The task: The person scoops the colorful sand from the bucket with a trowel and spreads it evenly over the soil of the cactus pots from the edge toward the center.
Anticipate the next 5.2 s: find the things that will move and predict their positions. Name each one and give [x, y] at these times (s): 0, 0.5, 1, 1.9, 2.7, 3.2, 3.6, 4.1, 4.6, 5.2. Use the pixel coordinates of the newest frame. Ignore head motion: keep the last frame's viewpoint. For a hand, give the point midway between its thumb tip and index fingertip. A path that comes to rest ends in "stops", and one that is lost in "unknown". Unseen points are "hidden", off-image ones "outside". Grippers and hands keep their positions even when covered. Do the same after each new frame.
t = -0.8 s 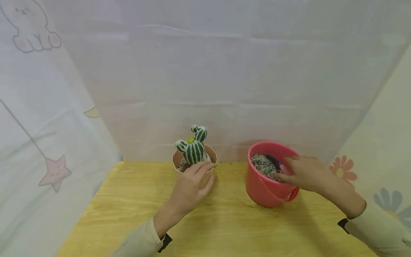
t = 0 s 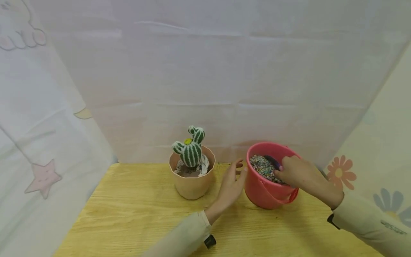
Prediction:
purple trowel with pink handle: [278, 166] [277, 164] [286, 161] [295, 165] [297, 170] [291, 170] [281, 171] [280, 173] [280, 174] [277, 170]
left hand: [240, 162] [247, 158] stops
right hand: [275, 176] [280, 173] [286, 164] [295, 168] [298, 172] [289, 172] [278, 170] stops

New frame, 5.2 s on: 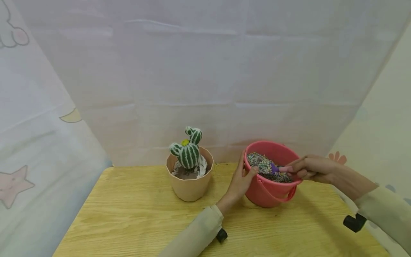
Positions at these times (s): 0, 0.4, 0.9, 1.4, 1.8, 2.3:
purple trowel with pink handle: [276, 169] [281, 167] [282, 166] [282, 163] [281, 162] [276, 159]
left hand: [245, 158] [244, 157] [244, 159] [242, 169] [231, 170] [198, 174]
right hand: [279, 170] [284, 168] [284, 166] [285, 164] [285, 163] [281, 162]

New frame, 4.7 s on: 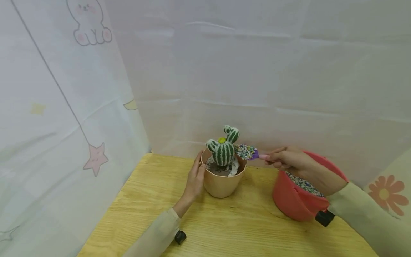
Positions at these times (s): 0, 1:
right hand: [260, 156] [250, 157]

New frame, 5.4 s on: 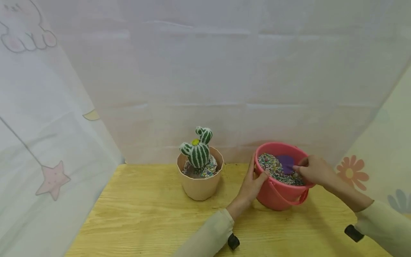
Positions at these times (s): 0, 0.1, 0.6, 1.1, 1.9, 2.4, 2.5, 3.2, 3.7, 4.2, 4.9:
purple trowel with pink handle: [292, 167] [290, 168] [286, 169] [285, 171] [289, 176] [290, 172] [290, 172] [294, 171] [294, 170] [286, 167] [260, 172]
left hand: [256, 161] [256, 161] [256, 161] [255, 161] [256, 160] [256, 161] [256, 161] [249, 167] [237, 170] [222, 177] [185, 176]
right hand: [289, 171] [287, 172] [283, 173] [284, 174] [293, 175] [295, 173] [295, 173] [298, 173] [298, 172] [291, 170] [269, 175]

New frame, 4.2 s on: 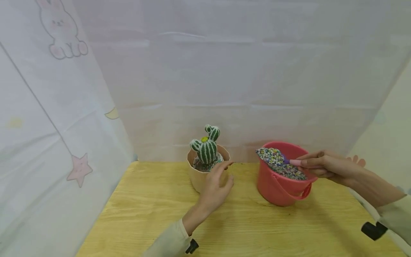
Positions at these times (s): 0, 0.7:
purple trowel with pink handle: [287, 161] [263, 164]
left hand: [228, 169] [195, 168]
right hand: [292, 164] [271, 167]

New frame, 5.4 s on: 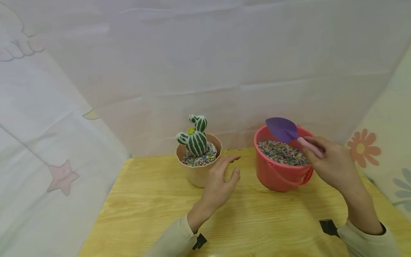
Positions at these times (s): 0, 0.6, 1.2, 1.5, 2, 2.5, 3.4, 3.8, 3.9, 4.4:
purple trowel with pink handle: hidden [299, 142] [300, 144] [302, 145] [300, 147] [293, 157] [291, 159] [292, 155] stops

